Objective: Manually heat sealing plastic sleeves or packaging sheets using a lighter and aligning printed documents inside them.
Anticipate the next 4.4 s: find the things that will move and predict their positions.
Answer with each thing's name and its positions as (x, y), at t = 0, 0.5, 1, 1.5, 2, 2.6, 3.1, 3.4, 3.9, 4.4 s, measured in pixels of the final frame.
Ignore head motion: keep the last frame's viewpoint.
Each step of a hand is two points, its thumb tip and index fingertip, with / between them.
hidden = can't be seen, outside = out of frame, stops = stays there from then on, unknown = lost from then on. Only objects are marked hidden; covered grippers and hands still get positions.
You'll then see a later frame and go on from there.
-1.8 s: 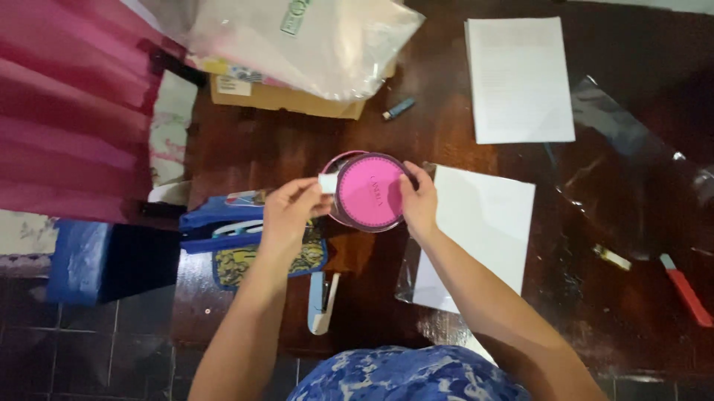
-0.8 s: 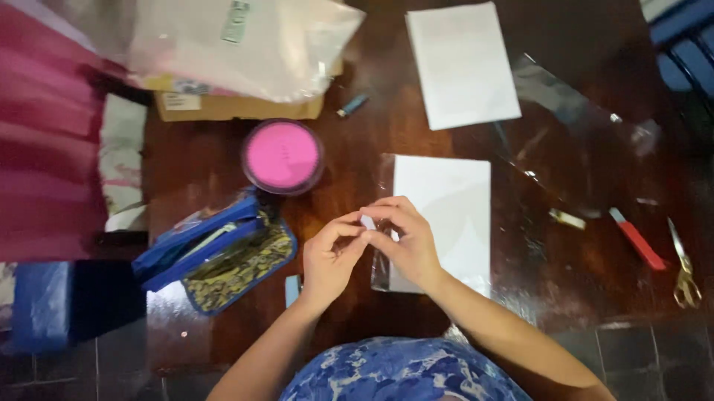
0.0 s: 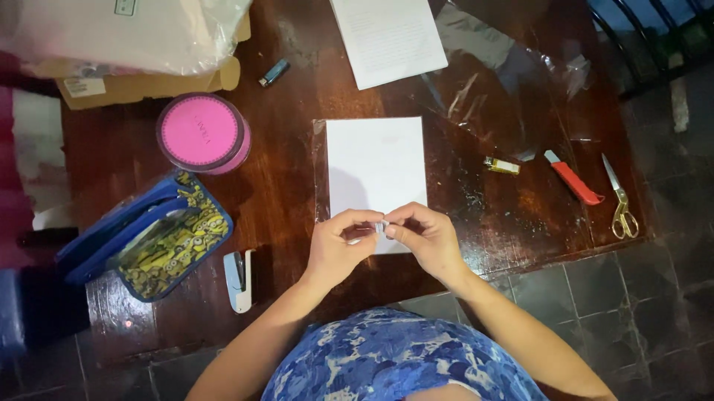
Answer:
stack of small white square stickers: (382, 226) (361, 222) (205, 113) (193, 131) stops
small white printed sticker: hidden hidden hidden (240, 116) (220, 130) stops
small white printed sticker: hidden hidden (308, 157) (283, 149) (257, 140) (372, 225) (410, 240) (418, 234) (442, 236) (451, 244)
left hand: (375, 236)/(379, 217) (363, 227)/(358, 214) (216, 119)/(210, 108) (206, 139)/(196, 124) (249, 162)/(244, 152) (364, 222)/(362, 220) (410, 253)/(411, 234) (414, 251)/(418, 230) (435, 251)/(443, 231) (445, 258)/(455, 235)
right hand: (387, 233)/(387, 223) (375, 222)/(375, 220) (315, 153)/(314, 150) (246, 116)/(246, 107) (259, 142)/(260, 142) (379, 232)/(387, 218) (416, 245)/(423, 237) (419, 241)/(421, 240) (443, 245)/(443, 241) (452, 248)/(451, 244)

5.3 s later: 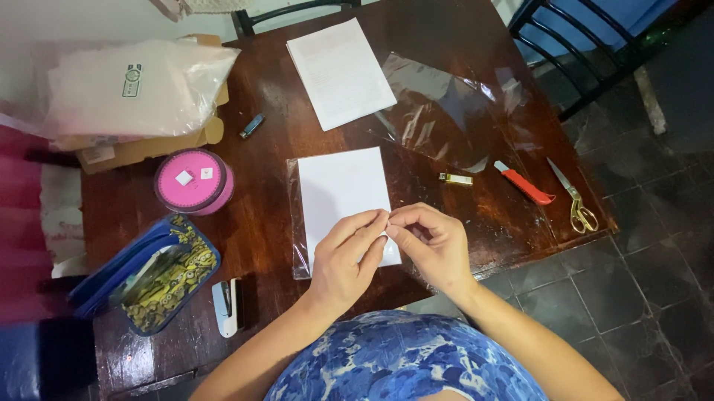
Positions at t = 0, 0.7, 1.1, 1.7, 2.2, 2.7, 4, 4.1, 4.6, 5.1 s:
small white printed sticker: (387, 223) (388, 223) (387, 221) (388, 221) (387, 220) (388, 227) (367, 216) (368, 212) (360, 248) (363, 237)
white sticker backing square: hidden hidden hidden hidden hidden hidden (397, 218) (419, 214) hidden hidden
left hand: (383, 239)/(385, 213) (380, 237)/(386, 214) (380, 236)/(386, 215) (378, 237)/(385, 215) (378, 236)/(385, 215) (372, 244)/(386, 219) (366, 218)/(369, 218) (357, 210)/(361, 212) (376, 241)/(374, 251) (361, 237)/(363, 243)
right hand: (392, 230)/(390, 226) (391, 227)/(392, 226) (392, 228)/(391, 226) (390, 229)/(390, 228) (391, 230)/(391, 228) (392, 231)/(393, 230) (407, 225)/(408, 225) (424, 220)/(425, 219) (395, 231)/(395, 225) (371, 236)/(370, 229)

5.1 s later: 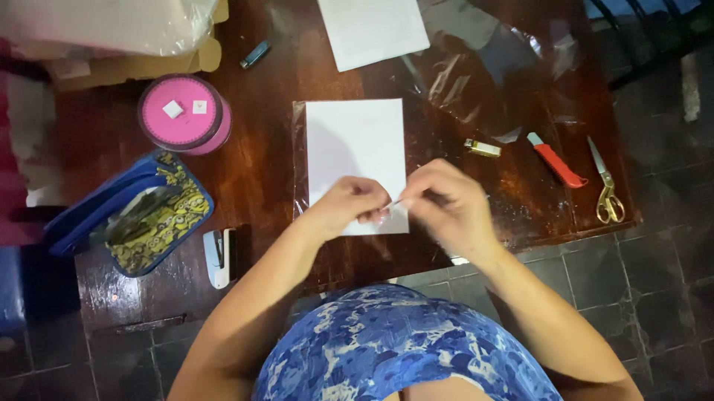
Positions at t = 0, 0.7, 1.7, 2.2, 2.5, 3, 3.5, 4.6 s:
small white printed sticker: (389, 205) (424, 173) (422, 179) (384, 203) (371, 208) hidden hidden hidden
left hand: (383, 201)/(383, 208) (310, 218)/(310, 205) (369, 266)/(370, 229) (372, 266)/(370, 229) (371, 266)/(370, 230) (369, 265)/(370, 230) (346, 248)/(350, 218) (337, 235)/(338, 224)
right hand: (405, 208)/(404, 201) (415, 212)/(428, 179) (417, 210)/(427, 185) (395, 198)/(398, 192) (371, 207)/(375, 203) (371, 208)/(378, 198) (369, 247)/(370, 194) (386, 239)/(379, 220)

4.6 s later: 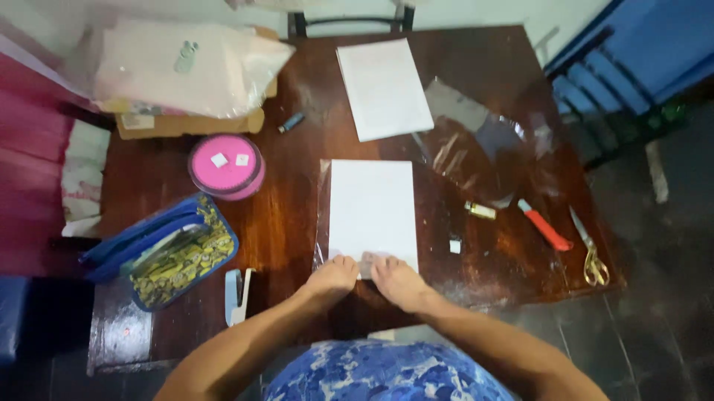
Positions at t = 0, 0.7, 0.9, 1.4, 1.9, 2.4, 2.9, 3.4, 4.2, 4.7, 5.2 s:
document in clear plastic sleeve: (370, 218) (371, 183) (369, 159) (357, 169) (327, 194) (365, 112) (462, 56) (411, 68) (446, 65) stops
stack of printed sheets: (384, 89) (384, 89) (384, 89) (384, 89) (384, 89) (384, 89) (390, 49) (367, 66) (334, 89) (324, 88) (324, 88)
empty clear plastic sleeve: (471, 141) (471, 141) (471, 141) (471, 141) (471, 141) (471, 141) (471, 141) (471, 141) (471, 141) (417, 155) (376, 212)
left hand: (345, 281)/(346, 270) (338, 192)/(338, 186) (335, 131)/(327, 118) (319, 182)/(319, 171) (294, 206)/(287, 190) (323, 142)/(313, 127) (348, 125)/(320, 124) (358, 132)/(350, 132) (302, 151)/(283, 139) (333, 162)/(330, 177) (340, 197)/(331, 179)
right hand: (390, 285)/(383, 267) (422, 199)/(420, 190) (444, 148)/(449, 136) (401, 130)/(419, 117) (416, 133)/(426, 124) (403, 131)/(401, 125) (478, 97)/(476, 89) (431, 106)/(429, 99) (440, 155)/(451, 140) (383, 188)/(386, 186) (326, 254)/(325, 224)

